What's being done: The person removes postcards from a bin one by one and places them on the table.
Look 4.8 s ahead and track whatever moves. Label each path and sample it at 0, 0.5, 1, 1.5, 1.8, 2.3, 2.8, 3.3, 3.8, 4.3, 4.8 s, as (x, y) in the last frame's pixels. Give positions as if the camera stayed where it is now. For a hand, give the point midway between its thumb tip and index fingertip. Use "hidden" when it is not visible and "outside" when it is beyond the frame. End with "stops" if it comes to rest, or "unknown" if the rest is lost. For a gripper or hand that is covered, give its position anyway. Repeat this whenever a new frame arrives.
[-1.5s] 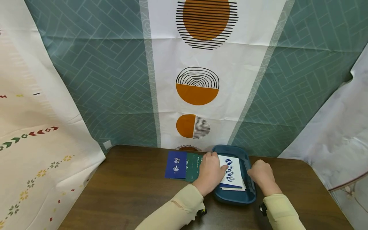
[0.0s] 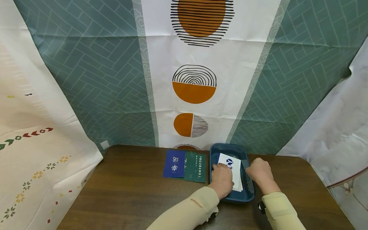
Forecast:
white postcard with blue bubble lettering: (229, 171) (229, 172) (232, 171) (233, 169) (233, 167) (223, 157) (208, 148) (195, 144) (184, 145) (172, 152) (169, 160)
left hand: (226, 175) (225, 176) (224, 170) (225, 173) (224, 170) (214, 159) (200, 150) (187, 147) (176, 148) (164, 156) (161, 164)

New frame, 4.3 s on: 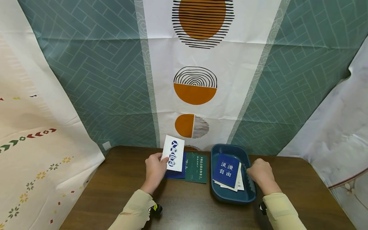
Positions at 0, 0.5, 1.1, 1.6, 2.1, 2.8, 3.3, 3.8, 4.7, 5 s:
white postcard with blue bubble lettering: (173, 153) (170, 161) (168, 164) stops
left hand: (165, 157) (162, 164) (160, 169) (167, 162) (205, 150) (231, 166) (228, 171) (227, 173) (227, 173) (223, 170)

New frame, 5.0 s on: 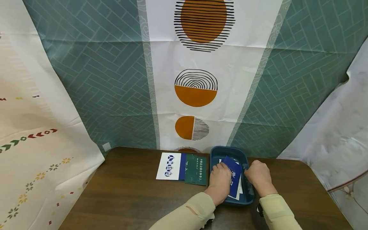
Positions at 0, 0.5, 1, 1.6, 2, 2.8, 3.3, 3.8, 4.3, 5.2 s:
blue postcard reading 浪漫自由: (230, 177) (231, 174) (222, 167) (210, 156) (199, 151) (178, 149) (165, 155) (160, 162) (160, 165) (160, 165)
left hand: (222, 172) (224, 174) (217, 167) (203, 157) (192, 152) (170, 151) (157, 157) (153, 164) (152, 168) (193, 155)

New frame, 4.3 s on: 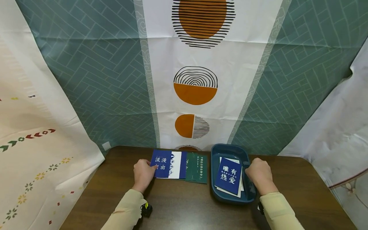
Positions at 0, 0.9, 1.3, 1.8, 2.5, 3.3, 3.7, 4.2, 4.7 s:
left hand: (152, 166) (193, 153) (220, 160) (231, 170) (228, 175) (228, 177) (227, 174) stops

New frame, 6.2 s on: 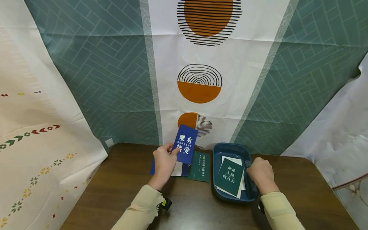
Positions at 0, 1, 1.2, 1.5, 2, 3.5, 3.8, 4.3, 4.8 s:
blue postcard reading 唯有热爱: (185, 144) (156, 153) (156, 156) (156, 158) (156, 161) stops
left hand: (175, 146) (147, 156) (147, 158) (148, 160) (148, 163) (156, 148) (172, 144) (201, 149) (227, 162)

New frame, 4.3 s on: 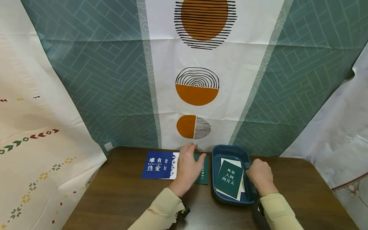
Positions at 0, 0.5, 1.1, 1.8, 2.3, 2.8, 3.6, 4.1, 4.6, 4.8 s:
green postcard reading 你是人间四月天: (229, 178) (229, 178) (230, 178) (230, 178) (231, 177) (232, 177) (232, 177) (220, 163) (196, 150) (187, 147)
left hand: (200, 150) (226, 163) (231, 174) (230, 179) (230, 178) (226, 174) (226, 173) (212, 159) (188, 148) (178, 147)

